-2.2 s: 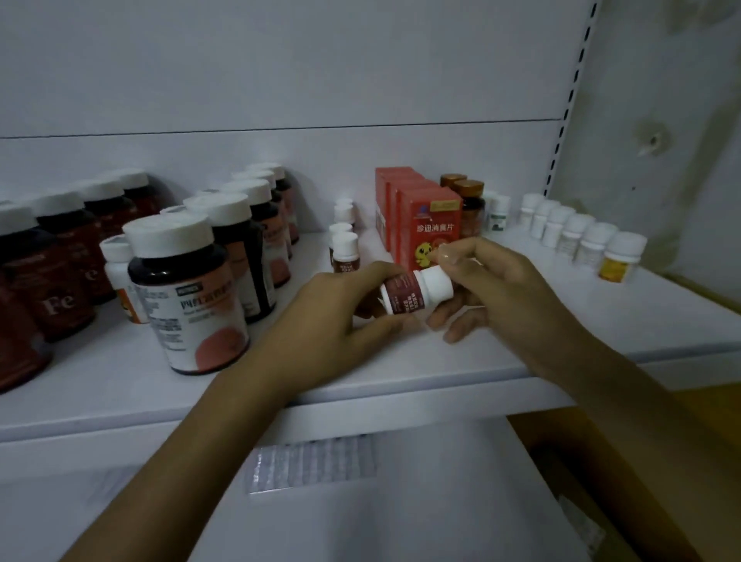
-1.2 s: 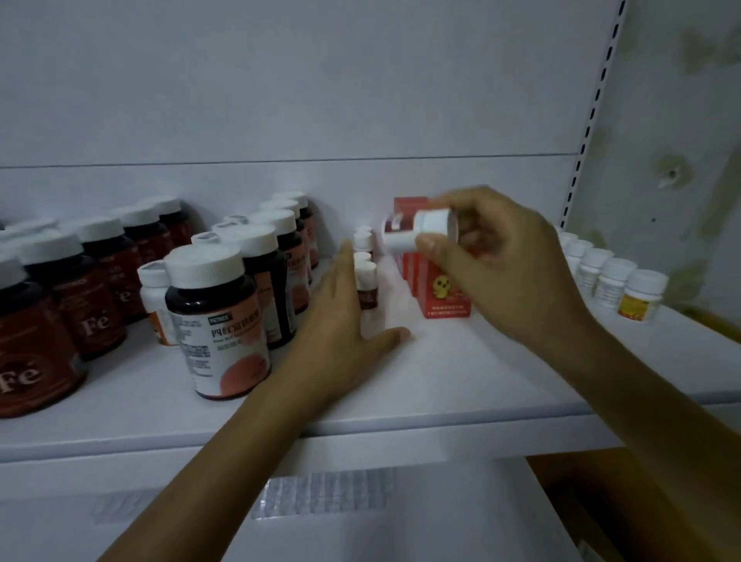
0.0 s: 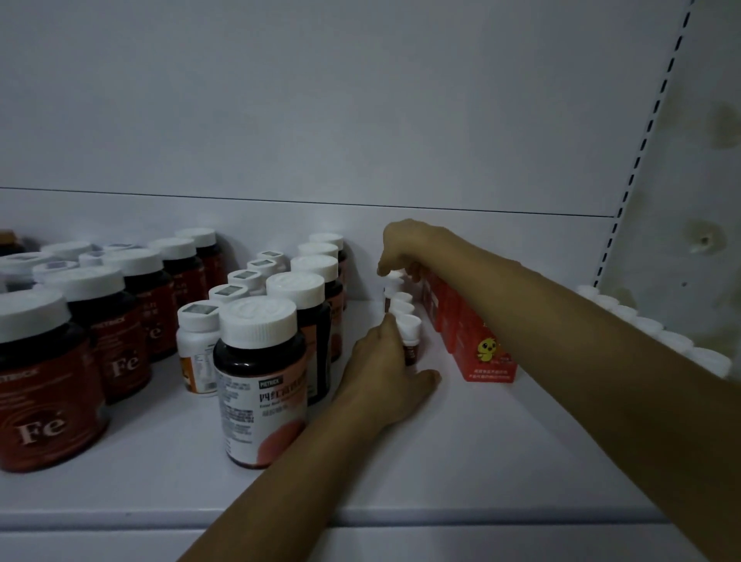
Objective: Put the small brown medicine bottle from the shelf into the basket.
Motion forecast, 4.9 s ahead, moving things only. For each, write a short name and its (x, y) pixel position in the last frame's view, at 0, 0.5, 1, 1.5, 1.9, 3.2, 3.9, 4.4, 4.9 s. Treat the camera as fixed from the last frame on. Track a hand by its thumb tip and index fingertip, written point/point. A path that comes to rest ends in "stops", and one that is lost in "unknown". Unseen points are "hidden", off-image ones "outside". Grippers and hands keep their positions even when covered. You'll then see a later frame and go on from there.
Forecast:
small brown medicine bottle with white cap: (394, 286) (392, 260) (511, 342) (528, 381) (529, 383) (394, 289) stops
small brown medicine bottle with white cap: (399, 283) (399, 283) (399, 283) (399, 283) (399, 283) hidden hidden (394, 277) (400, 227)
left hand: (441, 370)/(410, 321) (444, 351)/(391, 287) (496, 362)/(488, 312) (517, 402)/(516, 341) (516, 402)/(516, 354) (434, 361)/(392, 289) (426, 354)/(402, 309) (427, 353)/(396, 304) (435, 324)/(376, 256)
right hand: (380, 272)/(401, 265) (395, 243)/(397, 239) (531, 346)/(550, 325) (552, 391)/(529, 361) (542, 392)/(527, 356) (383, 287)/(405, 272) (386, 293)/(408, 280) (376, 276)/(395, 268) (416, 213)/(417, 205)

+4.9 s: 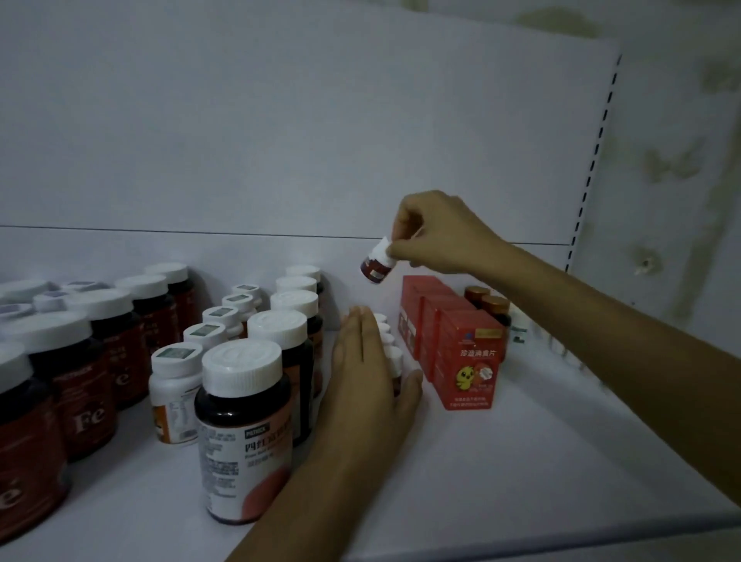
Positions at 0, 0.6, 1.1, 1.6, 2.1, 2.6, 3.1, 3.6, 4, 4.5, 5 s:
small brown medicine bottle with white cap: (379, 261) (483, 419) (541, 435) hidden hidden hidden hidden hidden hidden hidden hidden
left hand: (417, 355)/(357, 290) (502, 449)/(490, 399) (535, 446)/(550, 429) unknown
right hand: (394, 247)/(395, 240) (506, 413)/(487, 391) (584, 422)/(564, 416) unknown

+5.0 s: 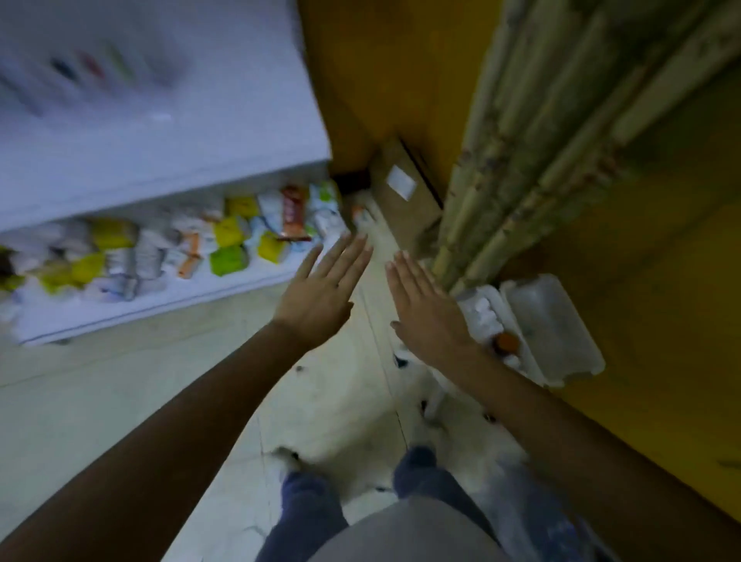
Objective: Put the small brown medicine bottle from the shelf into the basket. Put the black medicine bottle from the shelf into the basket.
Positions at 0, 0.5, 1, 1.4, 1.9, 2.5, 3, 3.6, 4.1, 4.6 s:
right hand: (394, 320)/(399, 257) outside outside outside outside outside outside outside outside outside

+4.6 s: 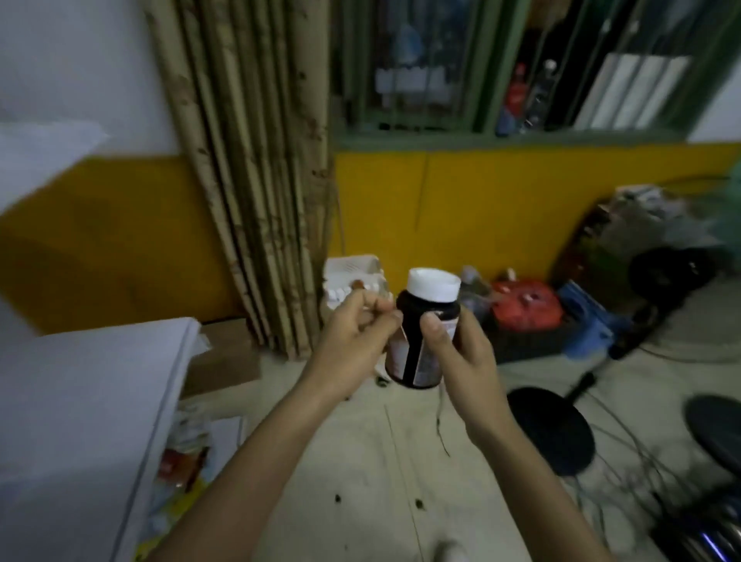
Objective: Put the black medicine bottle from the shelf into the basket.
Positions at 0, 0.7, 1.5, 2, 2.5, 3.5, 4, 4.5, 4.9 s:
black medicine bottle with pink and white label: (423, 328) (475, 346) (360, 269) (347, 306) (339, 284) hidden hidden hidden hidden
left hand: (396, 312)/(393, 318) (465, 327)/(467, 332) (344, 250)/(349, 261) (348, 288)/(337, 295) (340, 275)/(324, 274) outside outside unknown
right hand: (422, 315)/(421, 297) (485, 317)/(464, 329) (364, 247)/(366, 242) (335, 297)/(348, 294) (335, 275)/(339, 275) outside outside outside outside

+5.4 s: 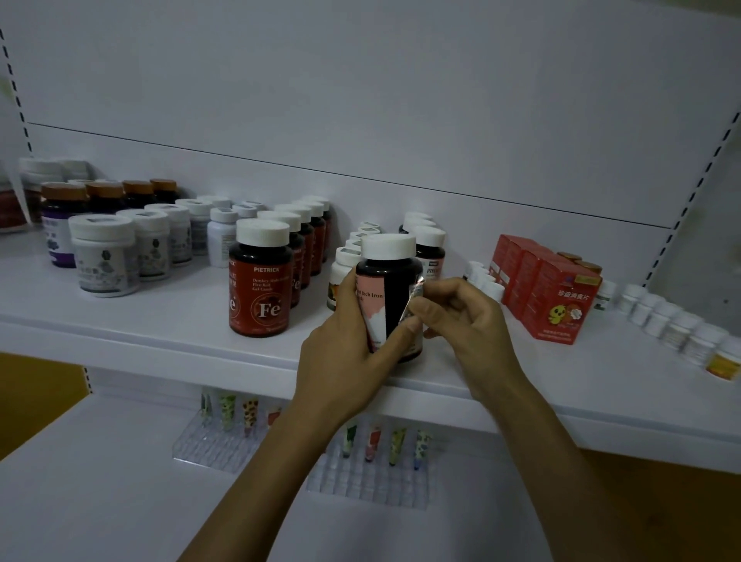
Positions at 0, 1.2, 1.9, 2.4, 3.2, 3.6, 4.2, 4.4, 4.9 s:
black medicine bottle with pink and white label: (388, 297) hidden hidden outside outside outside hidden hidden hidden

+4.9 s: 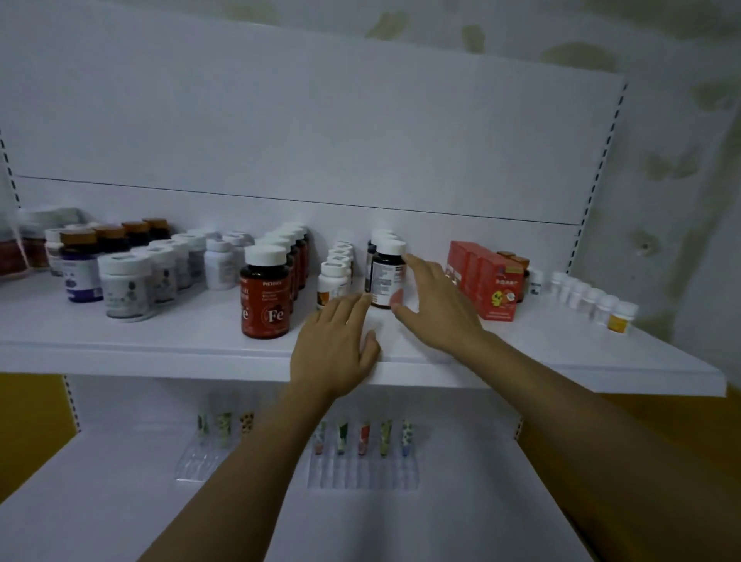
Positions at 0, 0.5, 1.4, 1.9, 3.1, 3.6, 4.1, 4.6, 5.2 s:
black medicine bottle with pink and white label: (388, 275) (390, 275) (391, 290) (386, 282) (407, 289) (390, 273) (387, 264) stops
black medicine bottle with pink and white label: (379, 257) (379, 257) (379, 257) (379, 257) (379, 257) (379, 257) (394, 239) (397, 172) (422, 244)
left hand: (371, 335)/(363, 307) (373, 331)/(359, 303) (401, 327)/(354, 278) (394, 326)/(351, 269) (396, 325)/(355, 277) (390, 329)/(363, 298) (382, 316)/(365, 312) (378, 317)/(375, 315) (408, 286)/(403, 261)
right hand: (391, 304)/(404, 252) (371, 284)/(401, 264) (398, 301)/(381, 278) (399, 293)/(380, 279) (390, 298)/(409, 271) (365, 280)/(397, 261) (363, 239)/(394, 248) (415, 160)/(422, 180) (453, 268)/(437, 256)

